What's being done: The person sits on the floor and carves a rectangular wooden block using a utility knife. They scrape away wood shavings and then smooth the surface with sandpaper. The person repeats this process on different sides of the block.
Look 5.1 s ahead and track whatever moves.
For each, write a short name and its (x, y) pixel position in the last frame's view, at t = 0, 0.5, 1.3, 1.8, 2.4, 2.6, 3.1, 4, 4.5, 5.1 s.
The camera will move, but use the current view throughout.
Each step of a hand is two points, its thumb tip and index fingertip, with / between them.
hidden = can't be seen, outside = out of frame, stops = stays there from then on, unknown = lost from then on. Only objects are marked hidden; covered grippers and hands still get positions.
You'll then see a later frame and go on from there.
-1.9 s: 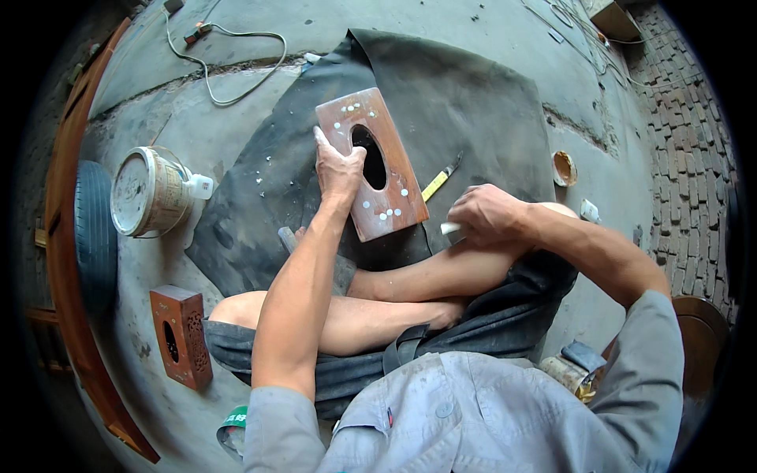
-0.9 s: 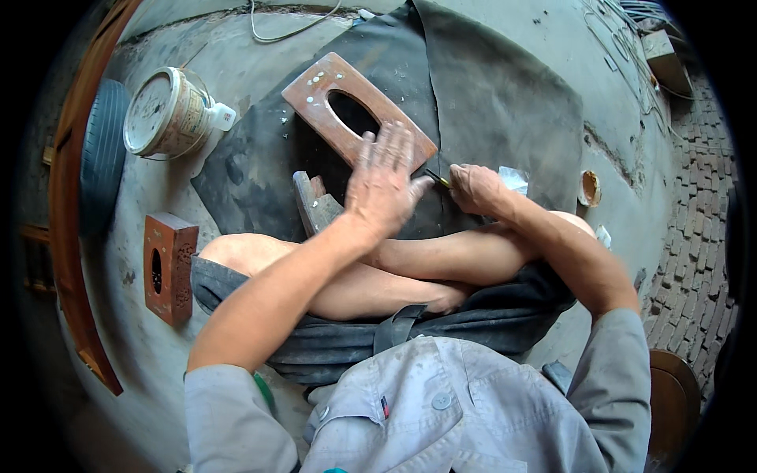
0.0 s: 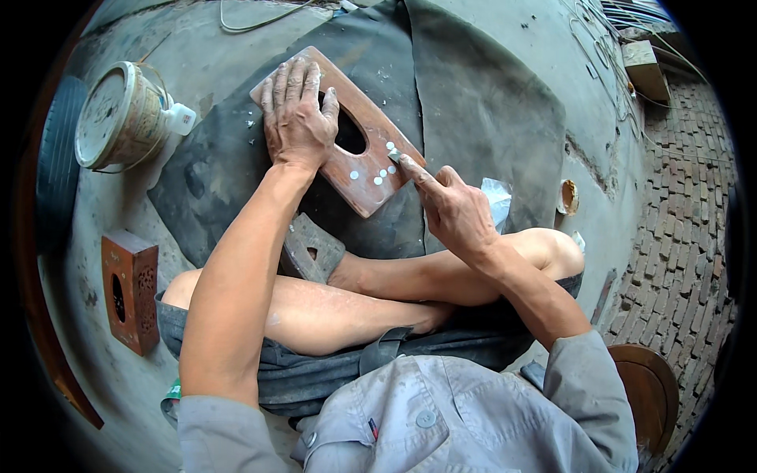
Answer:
yellow-handled utility knife: (414, 173) (419, 159) (431, 168) (422, 165) (422, 164) (419, 155) (412, 155) (401, 151) stops
right hand: (424, 192)/(406, 158) (425, 185)/(401, 150) (423, 190)/(398, 154) (418, 183)/(394, 146) (416, 187)/(394, 147) (412, 177)/(390, 139) (410, 175)/(388, 136) (405, 176)/(383, 137) (401, 171)/(380, 132) (400, 172)/(379, 132)

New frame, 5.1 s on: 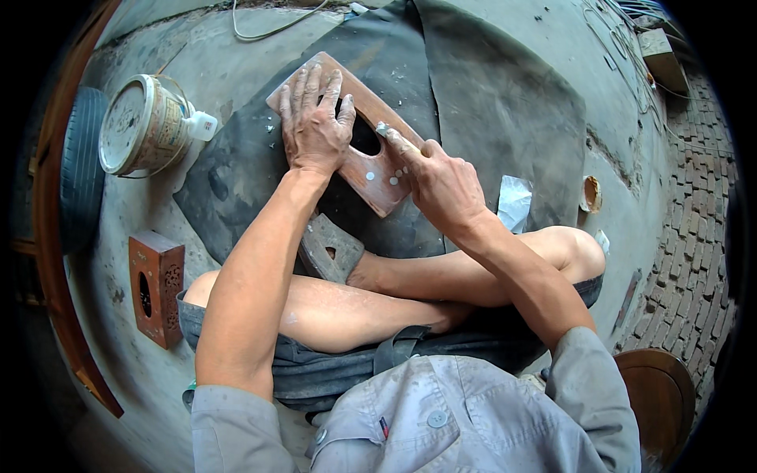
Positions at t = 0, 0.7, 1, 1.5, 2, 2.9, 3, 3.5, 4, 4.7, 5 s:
yellow-handled utility knife: (408, 149) (432, 163) (435, 160) (432, 164) (427, 162) (432, 119) (465, 111) (486, 123) stops
folded piece of sandpaper: (515, 202) (515, 202) (515, 202) (515, 202) (515, 202) (515, 202) (515, 202) (518, 207) (434, 166) (409, 155) (400, 161)
right hand: (417, 172)/(394, 133) (442, 181)/(418, 146) (444, 178)/(417, 144) (443, 183)/(413, 149) (438, 182)/(411, 147) (434, 136)/(423, 103) (463, 121)/(467, 94) (507, 201)/(522, 195) (437, 190)/(420, 147) (405, 177)/(399, 134) (392, 181)/(393, 135)

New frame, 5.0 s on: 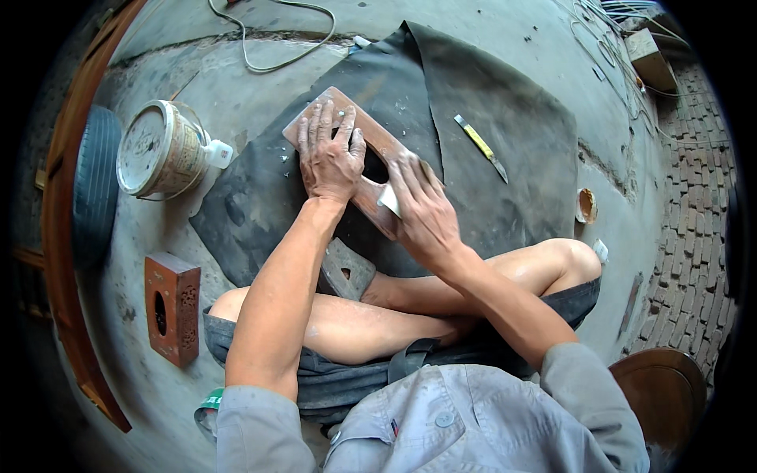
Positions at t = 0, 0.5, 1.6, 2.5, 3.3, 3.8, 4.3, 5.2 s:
reddish wooden tissue box with white inlay dots: (364, 160) (363, 162) (360, 163) (361, 155) (360, 164) (363, 153) (401, 181) (403, 188)
yellow-handled utility knife: (481, 145) (481, 145) (481, 145) (481, 145) (481, 145) (474, 137) (487, 138) (402, 162)
folded piece of sandpaper: (406, 188) (409, 199) (376, 141) (471, 196) (491, 202) (456, 249) stops
left hand: (358, 131)/(348, 108) (357, 134)/(347, 110) (332, 132)/(285, 125) (415, 205)/(381, 171) (360, 140)/(367, 112) (346, 142)/(279, 127) (389, 134)/(358, 118) (397, 172)/(350, 141)
right hand: (398, 206)/(398, 164) (398, 216)/(397, 178) (372, 161)/(369, 128) (448, 196)/(448, 172) (461, 190)/(456, 178) (475, 147)/(490, 128) (486, 151)/(493, 141) (408, 173)/(391, 144)

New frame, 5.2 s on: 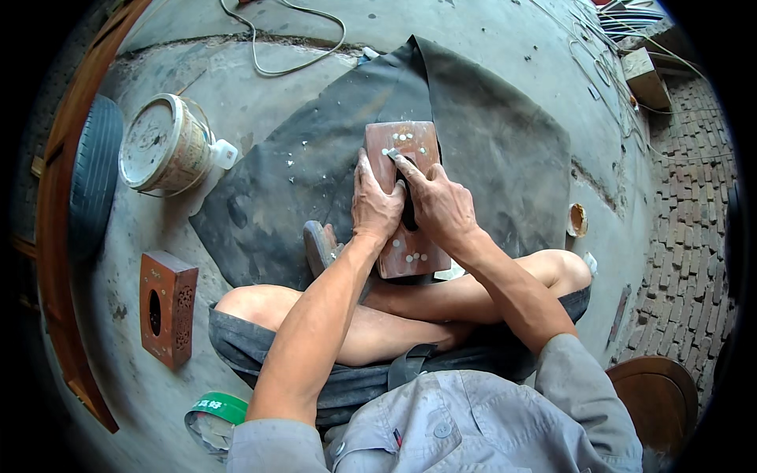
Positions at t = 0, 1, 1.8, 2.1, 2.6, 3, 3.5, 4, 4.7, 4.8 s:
yellow-handled utility knife: (409, 173) (409, 163) (415, 152) (414, 151) (415, 149) (415, 136) (443, 166) (443, 158) (442, 154) (439, 150)
left hand: (401, 183)/(357, 150) (398, 182)/(355, 147) (397, 185)/(381, 139) (396, 186)/(382, 140) (393, 188)/(381, 141) (395, 188)/(382, 141) (391, 188)/(389, 144) stops
right hand: (413, 184)/(399, 155) (416, 178)/(397, 149) (418, 164)/(403, 137) (418, 164)/(402, 135) (417, 158)/(401, 131) (414, 150)/(400, 129) (445, 176)/(432, 150) (444, 169)/(432, 142) (444, 164)/(430, 138) (443, 162)/(429, 136)

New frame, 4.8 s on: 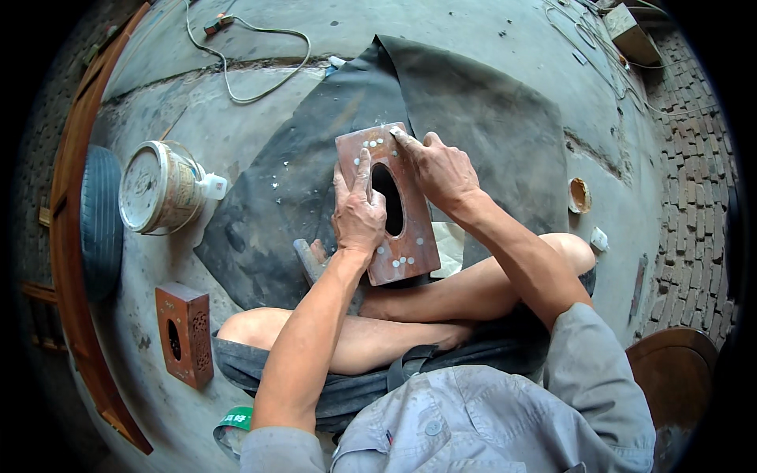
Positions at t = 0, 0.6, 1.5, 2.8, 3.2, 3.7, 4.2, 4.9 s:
reddish wooden tissue box with white inlay dots: (386, 202) (387, 202) (386, 202) (385, 203) (388, 202) (388, 202) (387, 203) (355, 175)
yellow-handled utility knife: (414, 148) (418, 139) (409, 143) (409, 148) (406, 143) (407, 144) (405, 144) (454, 191)
left hand: (373, 194)/(365, 150) (374, 194)/(365, 150) (374, 194)/(365, 150) (373, 194)/(363, 151) (375, 194)/(365, 150) (374, 193)/(365, 149) (374, 195)/(364, 150) (353, 156)/(381, 122)
right hand: (420, 160)/(402, 136) (415, 146)/(400, 135) (409, 152)/(397, 135) (408, 155)/(396, 136) (407, 159)/(395, 135) (409, 159)/(395, 134) (405, 153)/(393, 135) (459, 202)/(451, 175)

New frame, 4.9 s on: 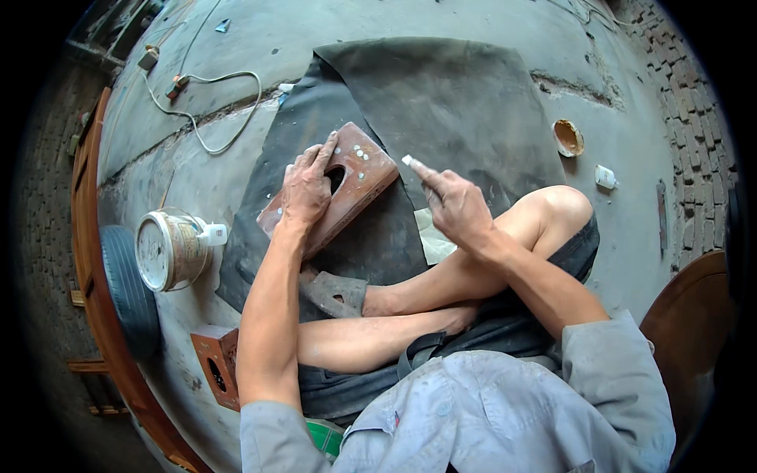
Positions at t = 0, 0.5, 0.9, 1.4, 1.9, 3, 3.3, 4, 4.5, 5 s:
reddish wooden tissue box with white inlay dots: (329, 189) (330, 188) (329, 188) (330, 188) (329, 186) (329, 186) (328, 186) (355, 199) stops
yellow-handled utility knife: (427, 175) (416, 168) (403, 162) (398, 158) (399, 159) (432, 143) (445, 156) stops
folded piece of sandpaper: (434, 238) (434, 238) (434, 238) (434, 238) (434, 238) (434, 238) (430, 237) (414, 206) (405, 226) (380, 208)
left hand: (323, 172)/(336, 133) (328, 173)/(327, 134) (330, 172)/(328, 134) (331, 171)/(330, 133) (330, 171)/(330, 133) (330, 170)/(331, 133) (328, 169)/(330, 132) (347, 178)/(304, 150) (389, 191)/(394, 188) (354, 175)/(351, 173)
right hand: (430, 185)/(414, 162) (418, 191)/(399, 169) (415, 186)/(395, 164) (409, 179)/(389, 157) (409, 179)/(390, 157) (431, 163)/(432, 143) (436, 218)/(440, 203) (424, 163)/(426, 168) (415, 178)/(404, 159) (400, 208)/(381, 160)

